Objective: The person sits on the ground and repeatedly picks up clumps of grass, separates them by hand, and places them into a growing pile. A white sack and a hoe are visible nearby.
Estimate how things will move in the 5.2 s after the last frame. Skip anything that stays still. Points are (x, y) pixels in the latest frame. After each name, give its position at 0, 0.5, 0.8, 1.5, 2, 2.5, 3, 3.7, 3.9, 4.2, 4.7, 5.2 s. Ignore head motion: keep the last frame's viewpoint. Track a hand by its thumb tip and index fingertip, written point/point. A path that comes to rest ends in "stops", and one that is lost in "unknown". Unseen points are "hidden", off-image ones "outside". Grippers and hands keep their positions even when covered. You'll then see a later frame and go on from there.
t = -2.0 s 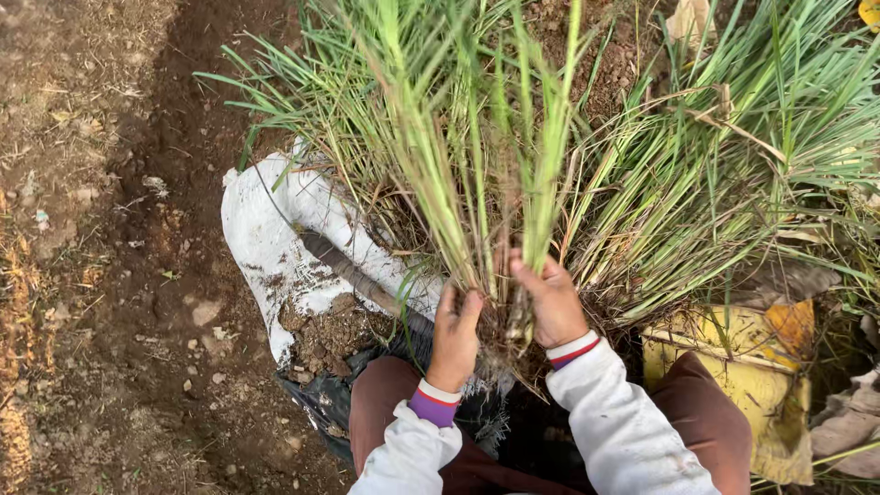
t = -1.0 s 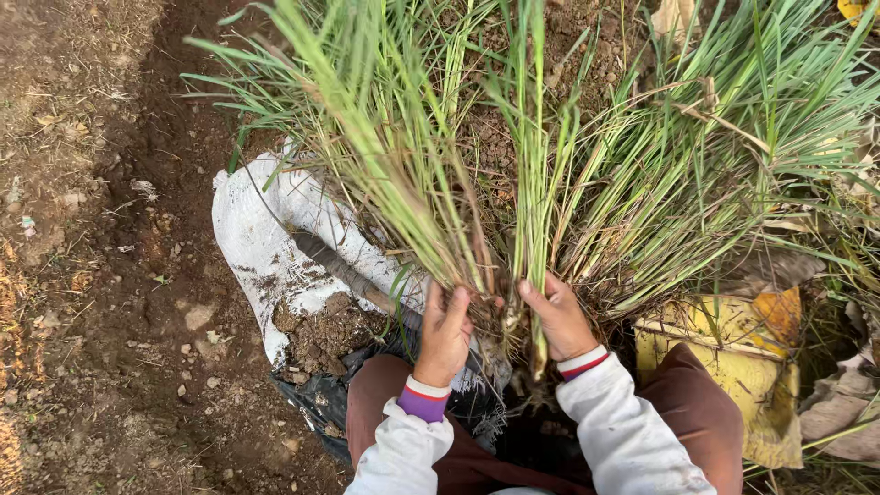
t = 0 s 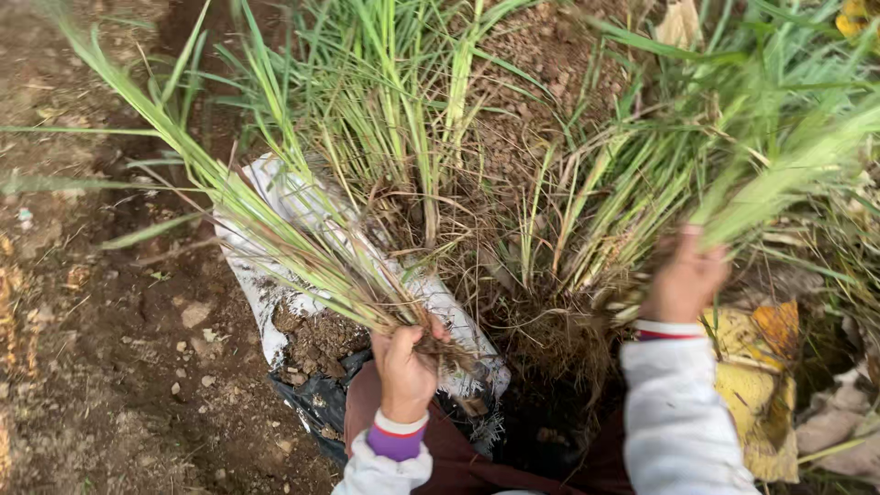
large rooted lemongrass clump: (633, 206) (633, 206) (633, 206) (686, 229) (683, 227) (667, 230) (656, 225) (644, 225) (653, 233) (645, 233) (631, 224) (629, 226)
lemongrass bunch with dry stalks: (303, 247) (371, 96) (406, 153) stops
slim lemongrass bunch: (770, 186) (481, 99) (469, 126) stops
small lemongrass bunch: hidden hidden hidden hidden hidden hidden hidden (578, 215) (579, 217) (524, 235) (423, 204) (100, 147)
left hand: (414, 326)/(410, 304) (427, 173)/(383, 159) (488, 305)/(482, 297) (573, 278)/(549, 278) (549, 296)/(547, 285) (581, 305)/(557, 268) (574, 283)/(555, 250) (569, 285)/(556, 272) (564, 294)/(558, 289) (545, 306)/(538, 305) (450, 280)/(445, 272) (65, 115)/(103, 123)
right hand: (696, 217)/(692, 219) (512, 130)/(522, 110) (614, 276)/(615, 265) (627, 326)/(636, 295) (609, 336)/(612, 298) (598, 331)/(610, 295) (596, 303)/(621, 278) (578, 271)/(634, 253) (586, 270)/(632, 251) (586, 271)/(626, 253) (587, 262)/(637, 250) (562, 300)/(580, 285)

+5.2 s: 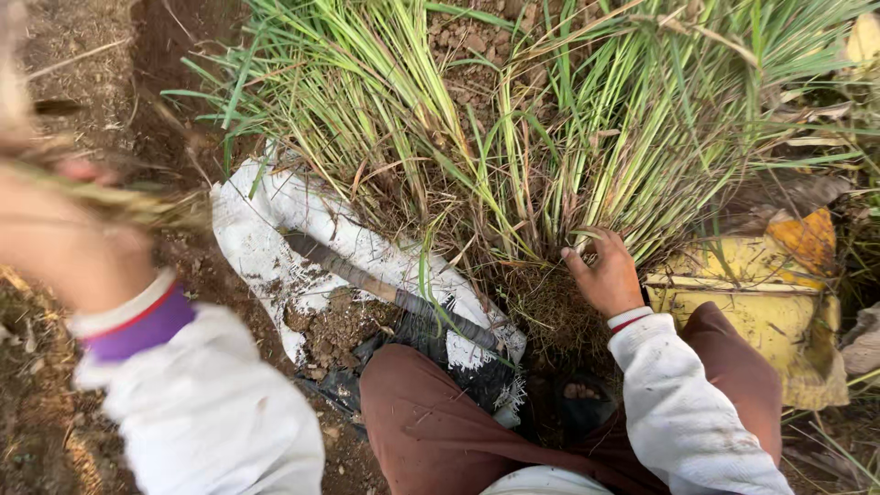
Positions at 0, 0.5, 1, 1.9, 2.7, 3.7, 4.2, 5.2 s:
large rooted lemongrass clump: (626, 158) (624, 183) (626, 158) (613, 156) (623, 144) (621, 139) (622, 148) (614, 141)
small lemongrass bunch: (55, 186) (365, 115) stops
thick lemongrass bunch: hidden hidden hidden hidden hidden (687, 166) (694, 181) (740, 181)
left hand: outside/(31, 161) (540, 260)/(541, 256) (595, 287)/(564, 235) (562, 256)/(561, 246) (603, 235)/(560, 208) (611, 229)/(558, 203) (605, 234)/(557, 201) (625, 220)/(565, 190)
right hand: (563, 253)/(581, 233) (643, 254)/(647, 250) (601, 224)/(618, 232) (591, 311)/(592, 302) (612, 229)/(678, 200) (625, 215)/(657, 205) (630, 229)/(638, 236) (675, 247)/(686, 242)

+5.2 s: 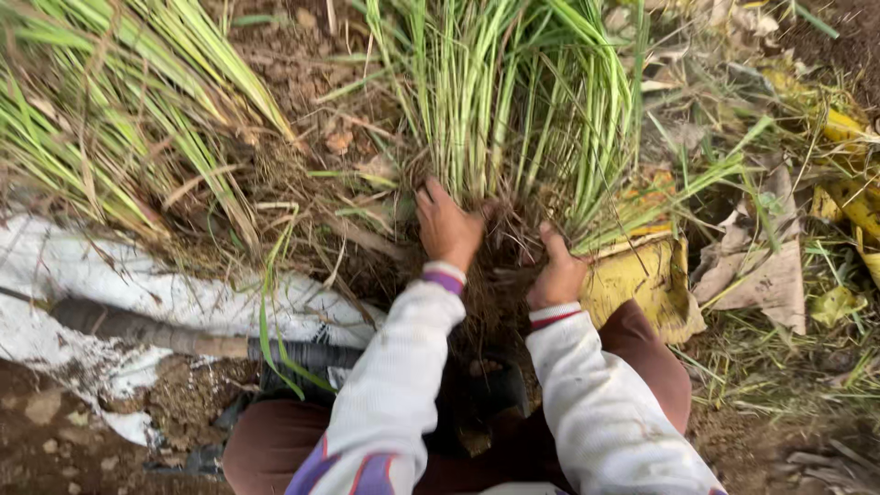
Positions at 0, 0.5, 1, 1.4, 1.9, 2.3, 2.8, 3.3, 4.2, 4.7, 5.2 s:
large rooted lemongrass clump: (467, 117) (468, 115) (490, 127) (502, 135) (515, 138) stops
thick lemongrass bunch: (598, 151) (573, 185) (726, 201) outside (715, 154) outside outside (361, 168) (467, 152) (555, 117) (407, 131)
splayed lemongrass bunch: hidden hidden hidden hidden hidden hidden hidden hidden (254, 220) (138, 256) outside
left hand: (496, 202)/(426, 174) (475, 199)/(436, 166) (474, 186)/(432, 155) (472, 213)/(433, 175) (436, 284)/(417, 252) (490, 268)/(474, 224) unknown
right hand: (547, 230)/(557, 219) (522, 268)/(526, 259) (628, 316)/(632, 314) (735, 188)/(767, 185) (666, 243)/(689, 236) outside (714, 123)/outside (417, 284)/(422, 263) (436, 282)/(435, 274) (488, 224)/(484, 225) unknown

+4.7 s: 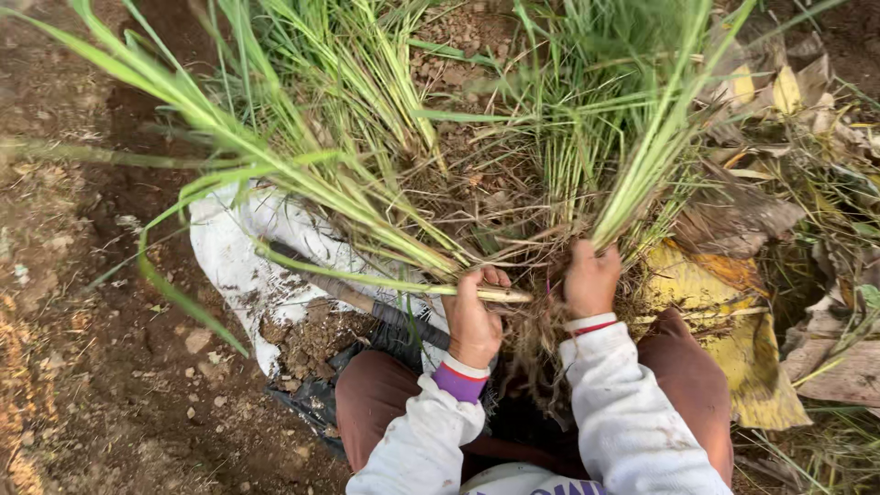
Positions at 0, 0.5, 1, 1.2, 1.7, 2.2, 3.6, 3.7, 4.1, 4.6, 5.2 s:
large rooted lemongrass clump: (584, 151) (584, 151) (584, 151) (584, 151) (609, 177) (585, 181) (585, 192) (584, 198) (590, 186) (588, 187) (595, 197)
thick lemongrass bunch: (643, 165) (528, 155) (408, 145) stops
splayed lemongrass bunch: (351, 206) (85, 192) (339, 152) (339, 152) (339, 152) (339, 152) (339, 152) (339, 152) (339, 152) (339, 152) hidden
leafy lemongrass bunch: hidden hidden hidden hidden (671, 206) (679, 217) (744, 263) (706, 251) (728, 252) (739, 274) (771, 412)
left hand: (476, 272)/(484, 275) (242, 233)/(199, 222) (435, 253)/(425, 243) (524, 276)/(519, 262) (577, 278)/(584, 247) (571, 274)/(584, 250) (586, 289)/(583, 255) (584, 289)/(583, 255) (588, 287)/(587, 251) (615, 288)/(575, 247) (614, 282)/(590, 246)

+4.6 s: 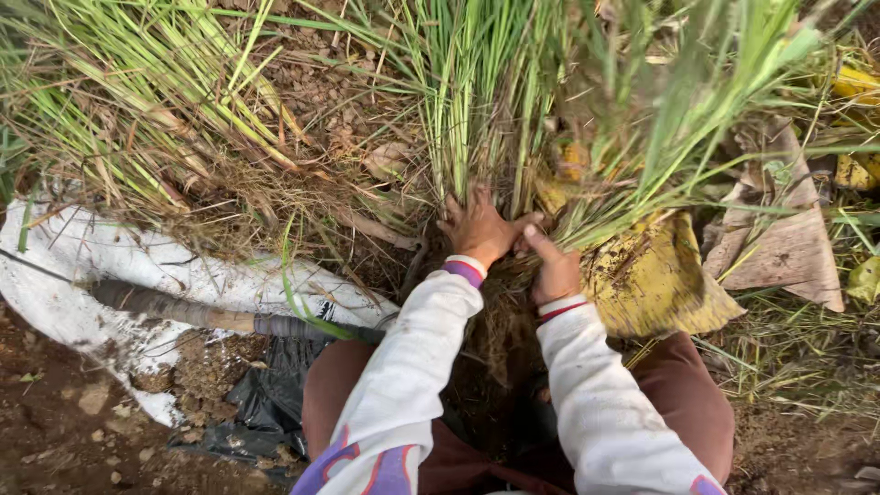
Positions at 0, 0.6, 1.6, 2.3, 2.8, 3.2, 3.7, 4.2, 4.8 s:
large rooted lemongrass clump: (474, 110) (488, 122) (508, 130) (539, 122) (535, 141) (503, 134) stops
leafy lemongrass bunch: (653, 179) (709, 339) (603, 136) (645, 153) (599, 158) (624, 174) (842, 213) (549, 122) (362, 64)
thin lemongrass bunch: hidden hidden hidden hidden (495, 150) (503, 155) (175, 117) (358, 152) (287, 100)
left hand: (530, 222)/(480, 184) (530, 214)/(498, 179) (527, 220)/(517, 195) (571, 241)/(558, 209) (538, 250)/(535, 231) (540, 271)/(533, 246) (343, 232)/(357, 219) (428, 267)/(433, 220) (338, 223)/(332, 186)
right hand: (532, 234)/(535, 229) (551, 295)/(548, 293) (597, 222)/(626, 213) (626, 250)/(622, 219) (584, 254)/(584, 225) (583, 237)/(580, 230) (824, 190)/(803, 189) (528, 255)/(531, 236) (333, 259)/(314, 175)

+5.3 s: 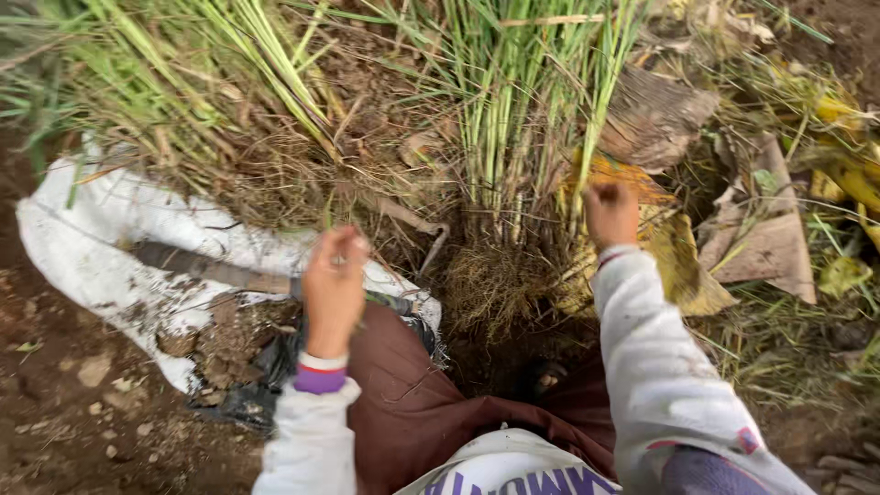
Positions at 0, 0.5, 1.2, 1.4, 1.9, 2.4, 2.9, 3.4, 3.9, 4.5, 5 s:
large rooted lemongrass clump: (523, 144) (523, 135) (522, 142) (530, 143) (519, 135) (518, 125) (518, 126) (521, 136) (518, 138) (523, 119) (518, 116)
few rooted lemongrass stalks: (594, 124) (606, 144) (685, 173) (744, 157) (593, 153) (609, 147) outside (617, 198) (606, 180) (658, 198) hidden
left hand: (359, 242)/(348, 229) (513, 250)/(506, 222) (504, 257)/(510, 221) (510, 255)/(513, 226) (532, 276)/(529, 256) (508, 251)/(497, 229) (500, 258)/(497, 234) (487, 271)/(518, 248) (514, 259)/(509, 229) (530, 241)/(506, 224) (529, 248)/(508, 229)
right hand: (572, 180)/(582, 181) (539, 236)/(568, 218) (593, 218)/(586, 221) (669, 202)/(660, 209) (534, 225)/(558, 223) (531, 236)/(537, 234) (791, 240)/(794, 210) (530, 254)/(532, 246) (524, 252)/(529, 248) (586, 285)/(581, 284) (754, 202)/(793, 187)

